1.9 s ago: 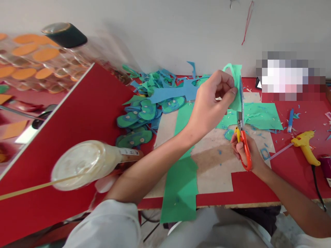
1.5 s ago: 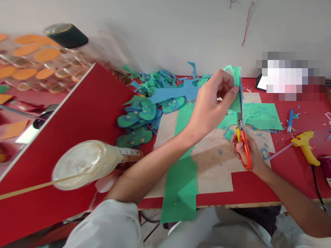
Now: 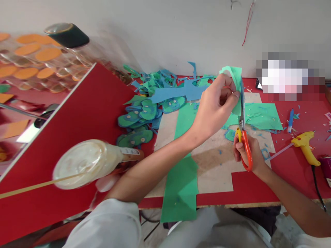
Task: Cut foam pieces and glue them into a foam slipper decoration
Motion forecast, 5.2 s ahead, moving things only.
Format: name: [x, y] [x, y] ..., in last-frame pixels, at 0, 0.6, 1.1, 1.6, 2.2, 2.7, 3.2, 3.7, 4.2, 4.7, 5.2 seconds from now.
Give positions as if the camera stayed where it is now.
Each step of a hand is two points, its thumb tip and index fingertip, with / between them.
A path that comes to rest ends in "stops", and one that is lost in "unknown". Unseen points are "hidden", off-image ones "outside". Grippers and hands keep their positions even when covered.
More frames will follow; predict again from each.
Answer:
orange and yellow scissors: [242, 125] [241, 126] [239, 125] [241, 127] [243, 126] [244, 125] [246, 123] [246, 124] [244, 123] [244, 123] [235, 126]
small green foam piece: [235, 89] [233, 91] [231, 90] [234, 94] [234, 94] [235, 96] [232, 85] [226, 80] [227, 72] [230, 83] [220, 69]
left hand: [239, 94]/[233, 96] [239, 83]/[223, 94] [235, 88]/[229, 93] [239, 93]/[230, 99] [236, 93]/[230, 100] [236, 100]/[230, 105] [234, 95]/[227, 101] [232, 91]/[219, 97] [235, 85]/[224, 92] [236, 85]/[229, 66] [218, 64]/[203, 44]
right hand: [233, 140]/[235, 145] [229, 141]/[235, 147] [232, 141]/[234, 146] [238, 142]/[233, 145] [238, 141]/[236, 145] [238, 137]/[236, 143] [237, 137]/[238, 143] [237, 138]/[238, 145] [237, 136]/[238, 143] [241, 137]/[236, 143] [235, 144]/[230, 148]

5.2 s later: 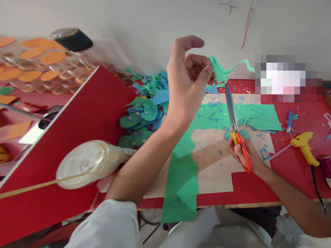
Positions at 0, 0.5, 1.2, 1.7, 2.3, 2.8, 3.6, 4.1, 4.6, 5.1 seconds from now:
small green foam piece: [220, 72] [224, 76] [226, 82] [229, 83] [230, 80] [234, 87] [233, 86] [228, 85] [230, 87] [231, 89]
left hand: [217, 67]/[203, 48] [223, 78]/[213, 59] [220, 82]/[216, 66] [231, 73]/[216, 73] [230, 86]/[221, 89] [235, 93]/[227, 97] [236, 92]/[226, 96] [235, 76]/[221, 88] [236, 80]/[222, 93] [234, 84]/[223, 94]
right hand: [235, 144]/[230, 149] [236, 142]/[232, 148] [236, 143]/[232, 147] [231, 141]/[235, 147] [237, 143]/[232, 146] [237, 141]/[231, 144] [230, 140]/[236, 146] [227, 141]/[233, 146] stops

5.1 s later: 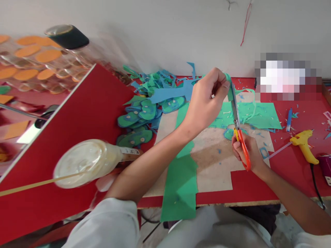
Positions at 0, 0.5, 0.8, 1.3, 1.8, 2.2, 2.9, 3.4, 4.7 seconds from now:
left hand: [233, 82]/[221, 92] [234, 82]/[221, 93] [234, 85]/[223, 95] [233, 91]/[227, 98] [235, 81]/[222, 91] [234, 82]/[221, 91] [235, 83]/[221, 91] [233, 86]/[222, 93] [224, 89]/[222, 95]
right hand: [228, 139]/[232, 145] [227, 140]/[233, 145] [236, 140]/[232, 145] [236, 139]/[234, 145] unknown

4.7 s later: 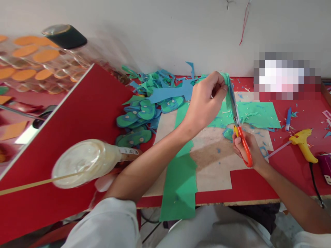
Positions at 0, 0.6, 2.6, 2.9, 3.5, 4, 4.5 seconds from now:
orange and yellow scissors: [236, 121] [237, 120] [257, 104] [251, 109] [240, 117] [236, 120] [235, 121]
right hand: [234, 135]/[234, 143] [230, 135]/[235, 143] [251, 113]/[260, 119] [246, 118]/[257, 116] [239, 123]/[252, 121] [235, 127]/[248, 122] [233, 129]/[246, 124]

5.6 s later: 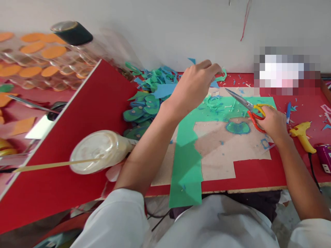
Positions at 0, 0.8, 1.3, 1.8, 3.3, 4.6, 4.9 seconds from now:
orange and yellow scissors: [250, 107] [253, 114] stops
small green foam piece: hidden [253, 104] [250, 111] [250, 110] [244, 114] stops
right hand: [249, 114]/[257, 112] [261, 106]/[258, 107] [255, 105]/[256, 110] [254, 107]/[255, 109] [242, 115]/[241, 116] [247, 111]/[247, 112] [245, 112]/[247, 113]

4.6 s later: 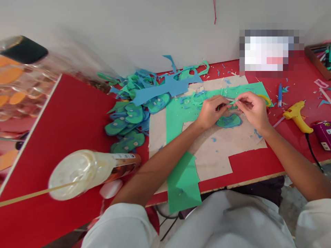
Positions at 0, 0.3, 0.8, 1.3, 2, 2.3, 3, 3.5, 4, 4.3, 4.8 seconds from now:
left hand: [232, 105]/[229, 107] [231, 104]/[230, 100] [231, 104]/[233, 100] [230, 103]/[230, 101] [231, 103]/[230, 101] [231, 104]/[229, 102] [233, 107]/[232, 103] [231, 106]/[232, 106] [231, 104]/[231, 105] [232, 106]/[230, 109] [232, 105]/[229, 110]
right hand: [233, 100]/[235, 102] [232, 102]/[236, 103] [233, 102]/[235, 102] [233, 102]/[233, 101] [229, 106]/[231, 102] [230, 104]/[232, 101] [231, 103]/[235, 106] [232, 103]/[232, 105] [231, 105]/[232, 107] [230, 106]/[232, 107] [229, 107]/[233, 110]

